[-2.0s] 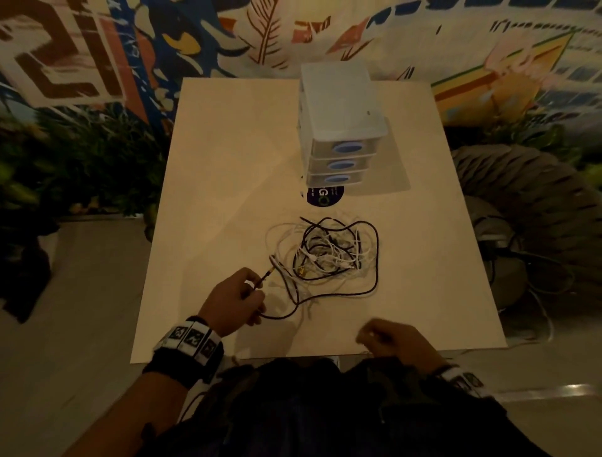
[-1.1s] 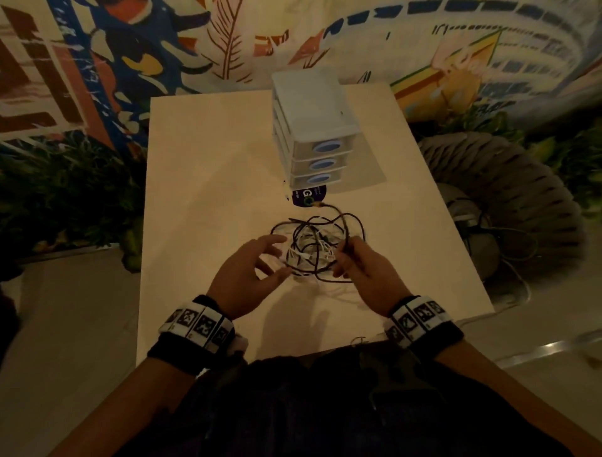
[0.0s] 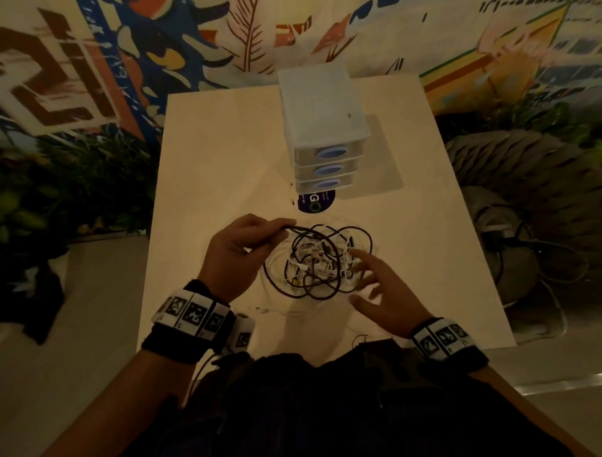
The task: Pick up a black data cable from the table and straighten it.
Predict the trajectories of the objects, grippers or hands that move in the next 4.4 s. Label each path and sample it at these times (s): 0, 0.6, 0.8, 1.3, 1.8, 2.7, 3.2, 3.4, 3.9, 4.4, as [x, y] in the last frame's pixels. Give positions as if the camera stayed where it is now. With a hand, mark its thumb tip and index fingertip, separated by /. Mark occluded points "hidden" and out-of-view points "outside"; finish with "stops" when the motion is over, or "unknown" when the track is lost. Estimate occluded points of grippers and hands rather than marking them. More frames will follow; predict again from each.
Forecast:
black data cable: [315, 253] [289, 251] [300, 244] [285, 256] [304, 264] [315, 282] [311, 271] [311, 272] [317, 282] [311, 269]
tangle of white cables: [312, 262] [317, 256] [324, 253] [317, 257] [317, 257] [317, 257] [317, 257] [317, 257] [317, 257] [323, 255]
left hand: [282, 234]/[290, 218] [224, 213]/[231, 198] [238, 212]/[248, 195] [202, 209]/[204, 193] [256, 243]/[251, 250] [278, 315]/[293, 309] [303, 227]/[298, 241] [301, 230]/[302, 238] [299, 225]/[310, 223] [284, 207]/[296, 204]
right hand: [351, 296]/[351, 250] [321, 292]/[317, 270] [278, 288]/[277, 271] [336, 254]/[337, 264] [357, 233]/[359, 242] [323, 241]/[336, 243] [321, 277]/[318, 274] [320, 272]/[314, 269] [327, 226]/[320, 208] [337, 239]/[329, 234]

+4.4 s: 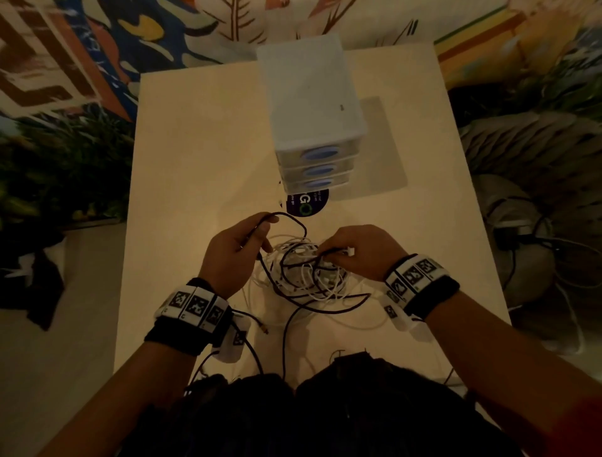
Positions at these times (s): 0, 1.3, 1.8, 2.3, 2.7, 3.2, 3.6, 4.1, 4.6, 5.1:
black data cable: [293, 292] [305, 291] [315, 298] [312, 297] [308, 288] [300, 294] [302, 288] [296, 251] [314, 252] [254, 260]
tangle of white cables: [310, 271] [312, 271] [314, 277] [304, 277] [306, 266] [295, 273] [317, 279] [306, 273] [319, 284] [298, 279]
left hand: [262, 223]/[276, 218] [294, 225]/[298, 245] [297, 248]/[294, 259] [290, 249]/[290, 249] [279, 234]/[281, 234] [272, 234]/[273, 236] [315, 273]/[307, 259] [256, 201]/[267, 217] [331, 286]/[335, 266] [199, 203]/[216, 226]
right hand: [325, 255]/[317, 248] [314, 241]/[314, 235] [332, 247]/[332, 239] [314, 250]/[321, 228] [323, 281]/[317, 264] [317, 267]/[311, 277] [318, 213]/[317, 231] [348, 307]/[347, 308] [321, 232]/[310, 234] [323, 266]/[319, 260]

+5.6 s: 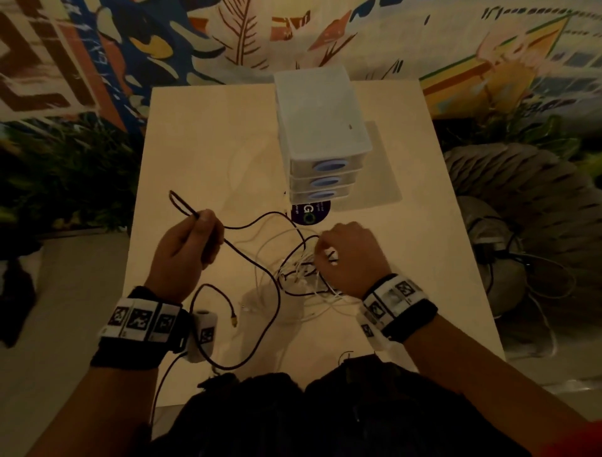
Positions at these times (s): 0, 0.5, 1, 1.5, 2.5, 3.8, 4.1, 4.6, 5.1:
black data cable: [259, 267] [248, 262] [276, 255] [322, 240] [334, 234] [332, 208] [321, 209] [334, 208] [322, 217]
tangle of white cables: [306, 275] [305, 270] [341, 249] [341, 249] [334, 265] [327, 268] [325, 273] [328, 275] [323, 276]
left hand: [207, 211]/[223, 238] [209, 213]/[226, 232] [260, 246]/[233, 277] [319, 239]/[317, 238] [306, 222]/[309, 233] [320, 261]/[321, 251] [314, 251]/[315, 249] [308, 251]/[311, 253] [306, 270]/[299, 267]
right hand: [318, 256]/[323, 257] [315, 251]/[311, 247] [360, 221]/[356, 230] [368, 238]/[372, 261] [395, 212]/[400, 228] [316, 222]/[313, 219] [304, 244]/[305, 232] [322, 217]/[323, 209] [333, 213]/[333, 205]

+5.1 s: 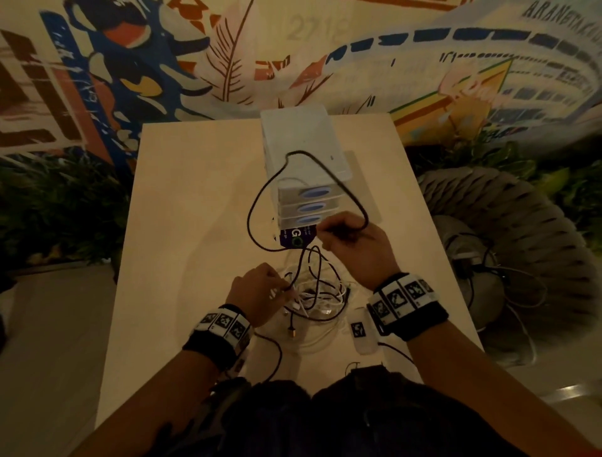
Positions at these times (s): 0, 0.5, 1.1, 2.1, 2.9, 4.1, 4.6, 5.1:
black data cable: [310, 240] [274, 253] [280, 264] [269, 257] [269, 258] [266, 265] [271, 264] [290, 258]
tangle of white cables: [314, 297] [303, 304] [296, 303] [301, 306] [297, 312] [293, 304] stops
left hand: [297, 292]/[290, 290] [295, 266]/[297, 268] [290, 273]/[291, 263] [291, 289]/[289, 285] [277, 306]/[285, 280] [228, 282]/[236, 301] [236, 317]/[237, 319] [281, 267]/[280, 261]
right hand: [321, 236]/[320, 229] [297, 292]/[294, 285] [291, 275]/[293, 279] [289, 254]/[282, 250] [302, 256]/[302, 252] [326, 267]/[327, 262] [326, 248]/[327, 250] [335, 271]/[326, 247]

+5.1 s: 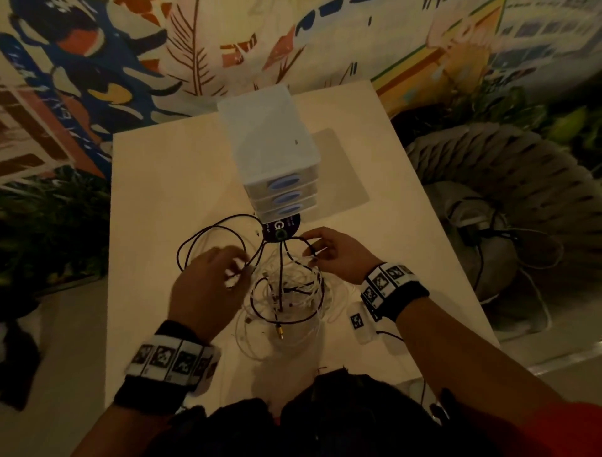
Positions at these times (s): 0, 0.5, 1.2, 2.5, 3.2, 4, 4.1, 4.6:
black data cable: [263, 256] [253, 264] [275, 261] [265, 273] [269, 269] [273, 272] [272, 275] [299, 264]
tangle of white cables: [285, 297] [293, 303] [292, 298] [299, 302] [300, 299] [295, 302] stops
left hand: [251, 269]/[248, 262] [303, 257]/[302, 231] [272, 249]/[274, 229] [292, 267]/[288, 264] [278, 258]/[273, 261] [282, 265]/[274, 270] [280, 271]/[272, 275] [272, 268]/[270, 267]
right hand: [316, 263]/[303, 239] [312, 275]/[302, 234] [330, 266]/[321, 257] [295, 255]/[303, 259] [281, 243]/[290, 263] [277, 255]/[292, 258] [279, 253]/[296, 256] [353, 244]/[351, 247]

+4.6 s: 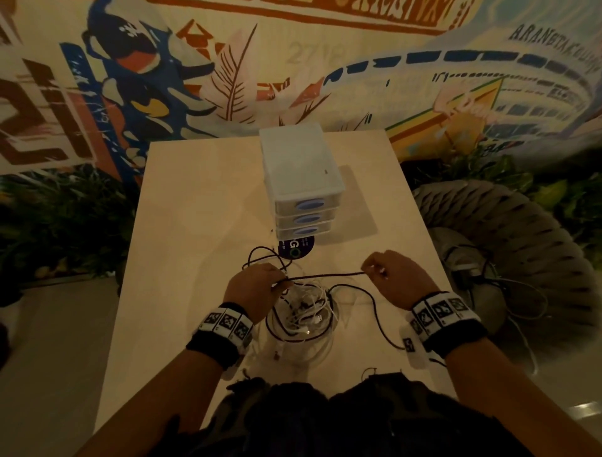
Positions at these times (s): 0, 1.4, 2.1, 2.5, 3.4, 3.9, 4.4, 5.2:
black data cable: [315, 279] [309, 276] [323, 275] [327, 278] [327, 278] [336, 272] [330, 291] [304, 297]
tangle of white cables: [301, 316] [298, 311] [300, 310] [304, 315] [300, 313] [296, 306] [291, 307] [290, 307]
left hand: [290, 280]/[287, 279] [271, 271]/[275, 269] [269, 272]/[270, 253] [299, 267]/[296, 269] [282, 270]/[292, 263] [263, 258]/[272, 253] [255, 259]/[261, 252] [261, 267]/[267, 258]
right hand: [368, 267]/[365, 269] [332, 251]/[332, 264] [377, 251]/[374, 262] [358, 255]/[355, 259] [356, 240]/[348, 249] [388, 267]/[378, 271] [381, 300]/[370, 298] [313, 284]/[311, 265]

